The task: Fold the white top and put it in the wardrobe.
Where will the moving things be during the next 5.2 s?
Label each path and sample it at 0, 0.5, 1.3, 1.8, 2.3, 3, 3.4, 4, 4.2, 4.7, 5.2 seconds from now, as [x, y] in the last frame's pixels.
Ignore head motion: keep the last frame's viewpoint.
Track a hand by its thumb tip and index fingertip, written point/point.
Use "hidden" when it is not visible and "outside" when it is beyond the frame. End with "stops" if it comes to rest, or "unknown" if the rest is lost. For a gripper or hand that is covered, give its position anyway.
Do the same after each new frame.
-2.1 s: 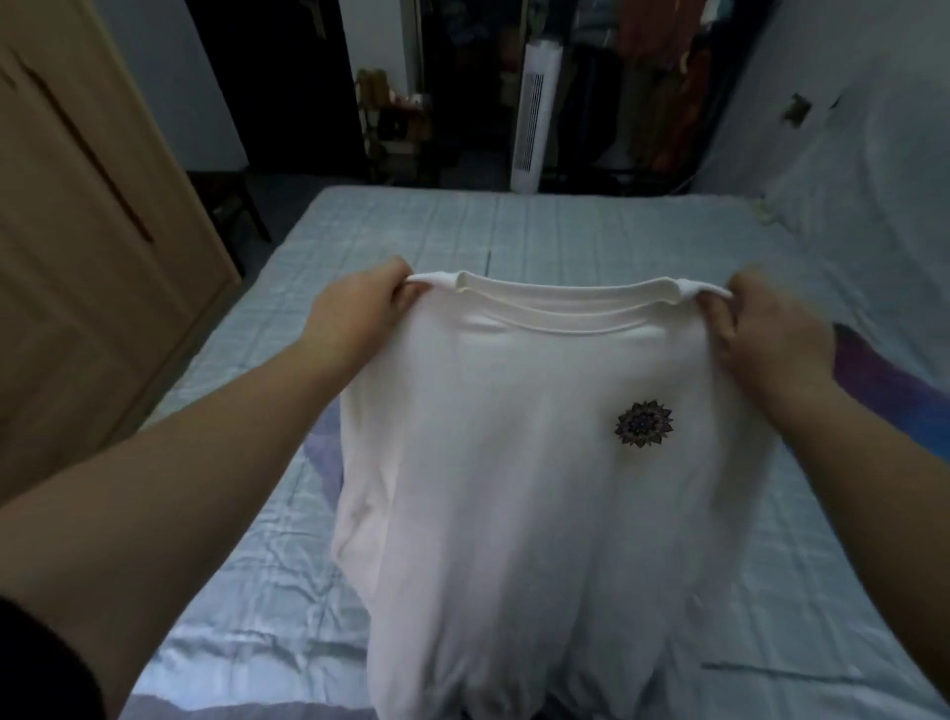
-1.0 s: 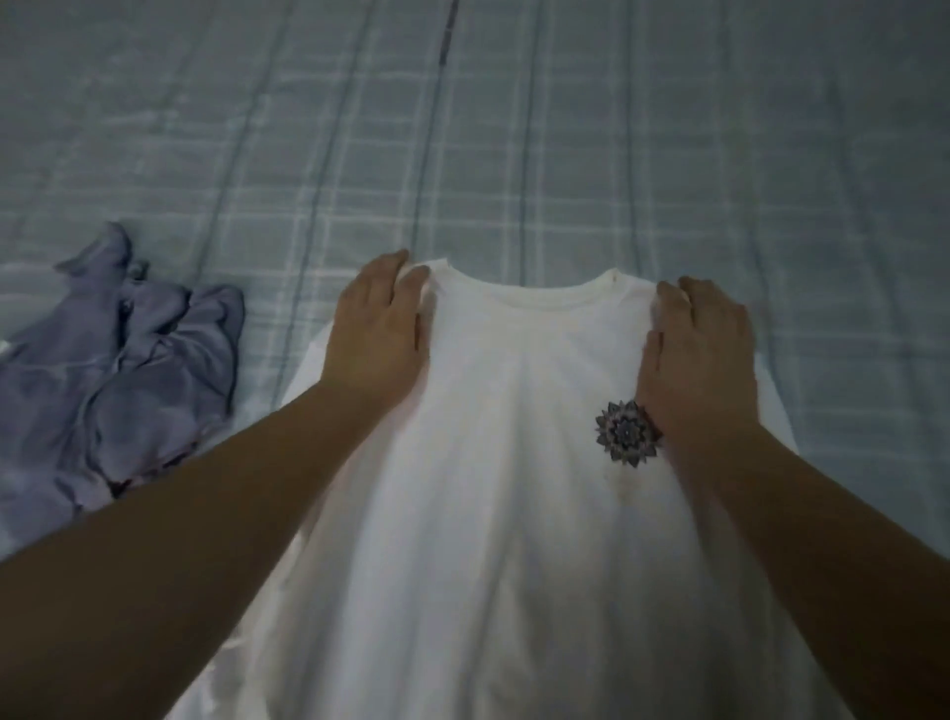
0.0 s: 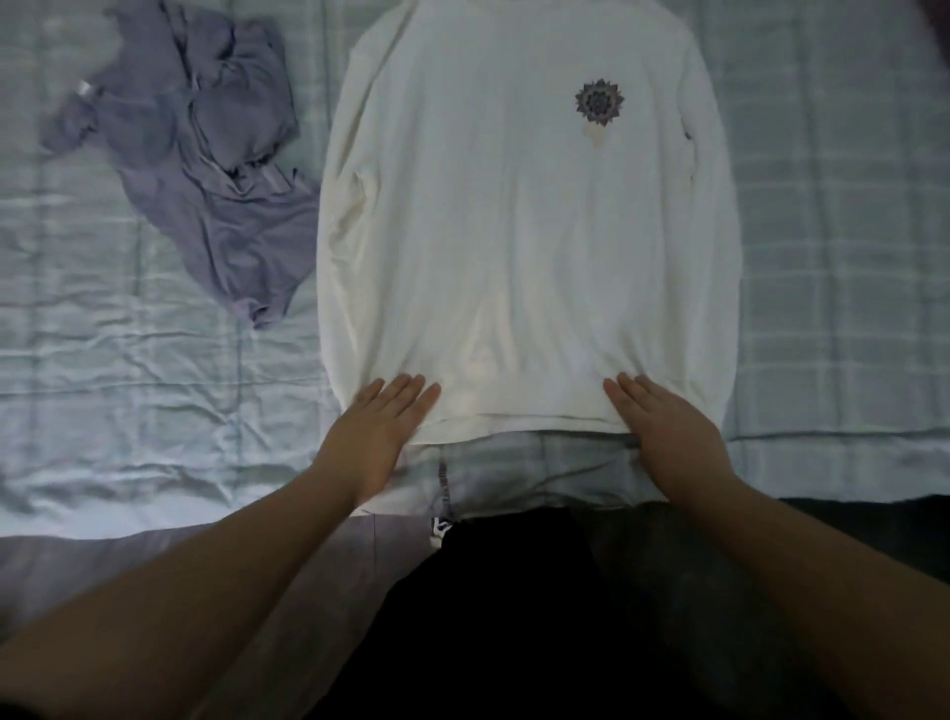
white long-sleeved top with mandala print: [522, 223] [542, 238] [602, 214] [692, 184] [664, 195] [735, 114] [530, 135] [502, 192] [504, 197] [484, 210] [398, 208]
left hand: [379, 451]/[432, 383] [429, 470]/[451, 401] [762, 312]/[785, 252] [864, 194]/[858, 163] [865, 211]/[866, 165] outside [494, 67]/[509, 59] [387, 134]/[394, 115] [357, 150]/[358, 135] [308, 350]/[299, 337] [266, 305]/[264, 320]
right hand: [657, 444]/[615, 385] [687, 463]/[664, 422] [886, 340]/[886, 339] outside outside outside [556, 28]/[525, 34] [501, 166]/[507, 135] [496, 188]/[497, 151] [359, 318]/[338, 301] [321, 303]/[299, 278]

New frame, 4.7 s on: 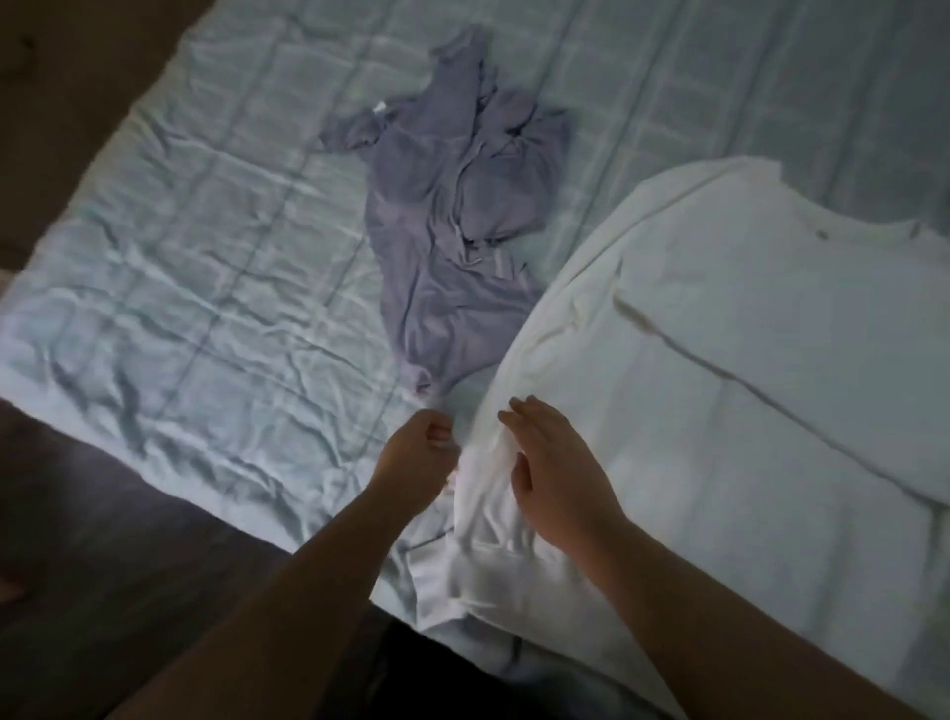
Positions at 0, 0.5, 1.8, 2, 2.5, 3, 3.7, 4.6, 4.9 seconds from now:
white long-sleeved top with mandala print: [720, 423] [652, 408] [504, 294] [483, 303] [609, 358] [785, 421] [786, 441] [739, 477] [763, 555]
left hand: [456, 449]/[452, 429] [448, 400]/[438, 412] [238, 327]/[240, 307] [208, 303]/[201, 308] [341, 179]/[355, 146] [901, 355]/[899, 315] outside [485, 561]/[470, 545] [447, 632]/[444, 616]
right hand: [526, 455]/[508, 416] [502, 428]/[491, 388] [309, 335]/[319, 295] [306, 335]/[313, 288] [422, 309]/[449, 255] [835, 460]/[917, 401] [901, 563]/outside outside outside

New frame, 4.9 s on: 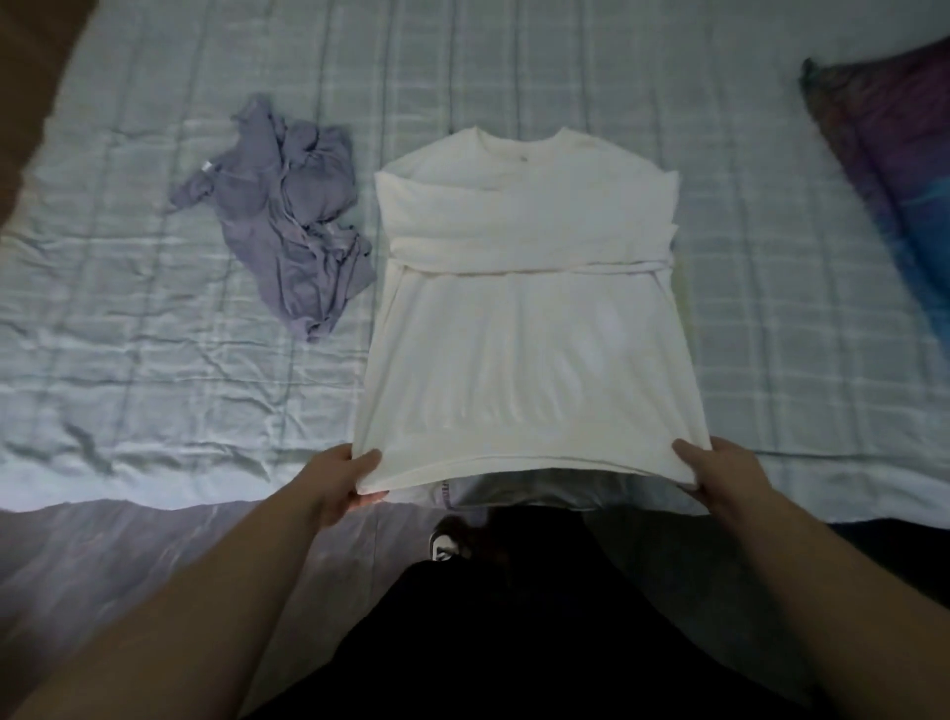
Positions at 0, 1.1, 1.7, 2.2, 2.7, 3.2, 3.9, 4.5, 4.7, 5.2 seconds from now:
white long-sleeved top with mandala print: [530, 312] [534, 223] [531, 251] [527, 262] [531, 260] [529, 252] [531, 262] [499, 226] [438, 202] [431, 234]
left hand: [378, 454]/[379, 457] [366, 174]/[387, 178] [429, 195]/[410, 174] [454, 229]/[445, 198] [473, 199]/[472, 172] [499, 239]/[495, 206] [558, 292]/[565, 261] [486, 241]/[492, 199] [389, 234]/[391, 193] [354, 249]/[358, 223]
right hand: [672, 445]/[675, 444] [704, 172]/[704, 170] [630, 193]/[645, 174] [593, 226]/[600, 197] [581, 205]/[585, 179] [586, 243]/[591, 213] [665, 295]/[693, 297] [567, 226]/[587, 193] [440, 211]/[467, 159] [370, 256]/[387, 245]

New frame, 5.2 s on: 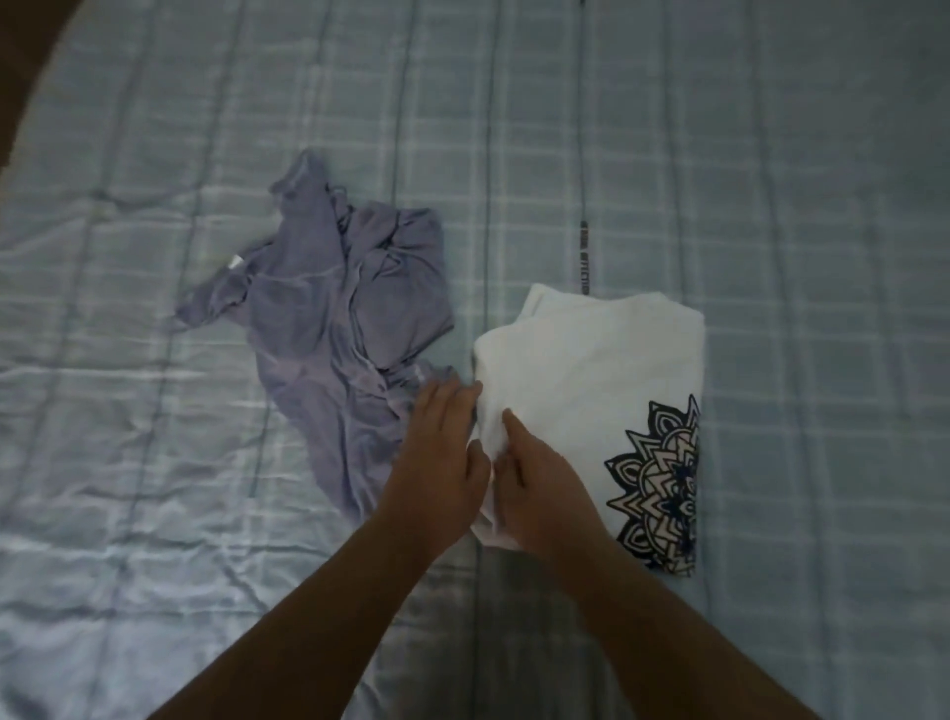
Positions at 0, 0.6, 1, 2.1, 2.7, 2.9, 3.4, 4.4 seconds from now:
white long-sleeved top with mandala print: [594, 423] [586, 424] [597, 422] [604, 431] [600, 499] [600, 504] [607, 513] [592, 504]
left hand: [473, 443]/[474, 389] [530, 481]/[534, 425] [572, 396]/[577, 344] [554, 359]/[557, 326] [496, 529]/[522, 517] [506, 537]/[530, 526] [593, 479]/[586, 423] [522, 498]/[469, 477]
right hand: [498, 452]/[508, 414] [607, 484]/[616, 431] [647, 393]/[655, 343] [715, 385]/[700, 356] [705, 553]/[663, 497] [696, 554]/[657, 500] [701, 560]/[666, 518] [665, 509]/[687, 496]

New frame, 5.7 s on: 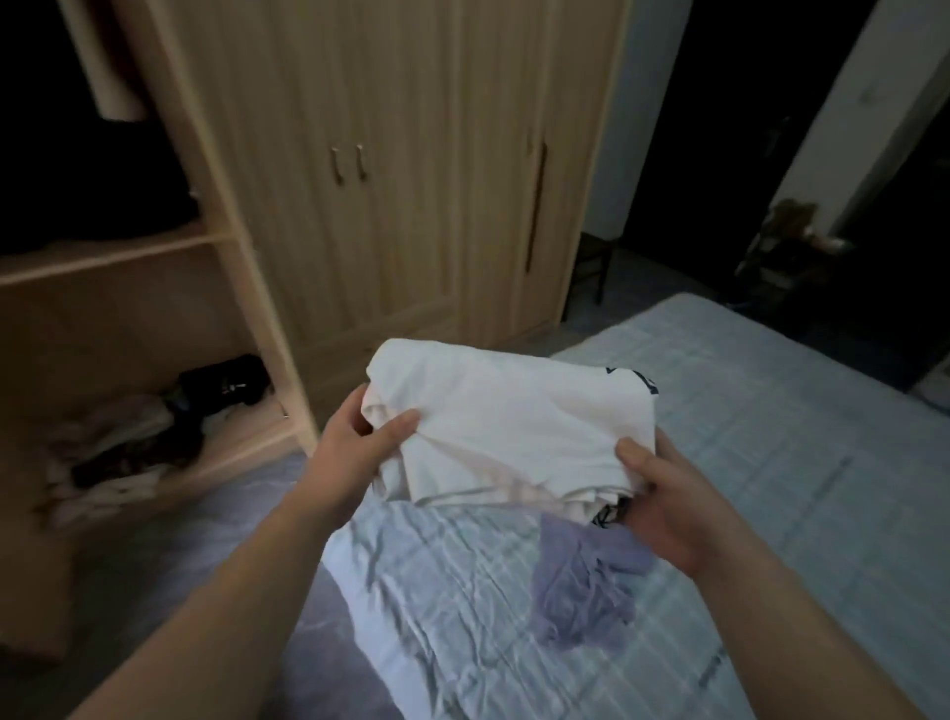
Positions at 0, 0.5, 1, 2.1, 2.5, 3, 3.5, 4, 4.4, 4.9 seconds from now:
white long-sleeved top with mandala print: [509, 428] outside outside outside outside outside outside stops
left hand: [423, 416]/[413, 388] outside outside outside outside outside outside outside [22, 270]/[23, 245] [169, 342]/[194, 314]
right hand: [615, 448]/[597, 412] [80, 327]/[99, 306] outside/[29, 251] outside outside outside outside outside [87, 254]/[89, 235] [236, 363]/[256, 337]

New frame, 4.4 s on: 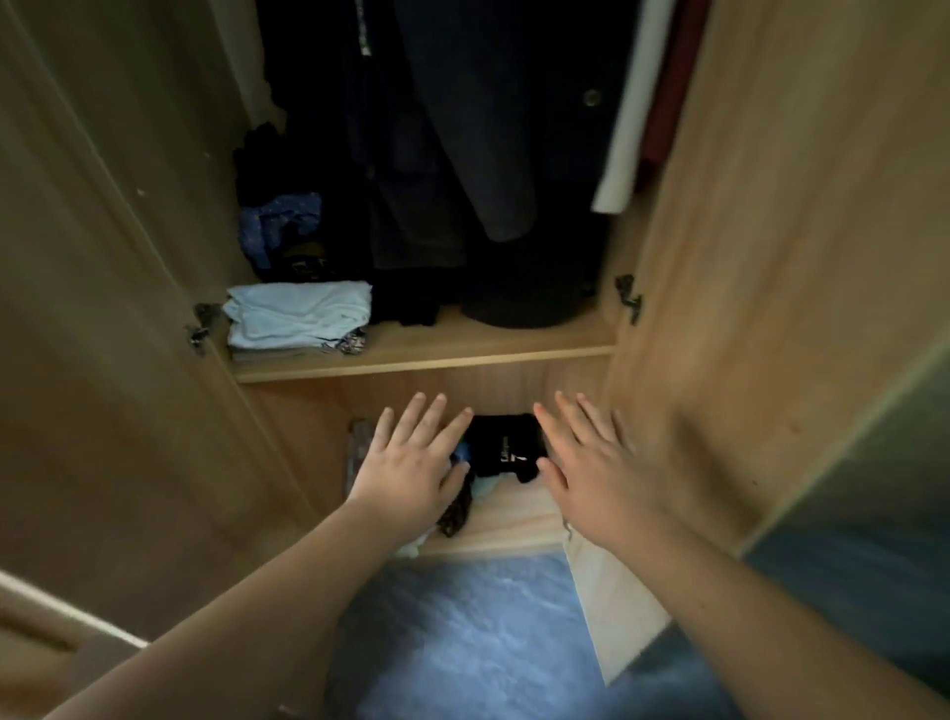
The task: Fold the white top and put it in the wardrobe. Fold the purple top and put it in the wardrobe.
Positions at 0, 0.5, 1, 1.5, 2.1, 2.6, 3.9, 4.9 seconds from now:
left hand: [463, 462]/[464, 409] outside unknown
right hand: [546, 458]/[543, 409] outside unknown

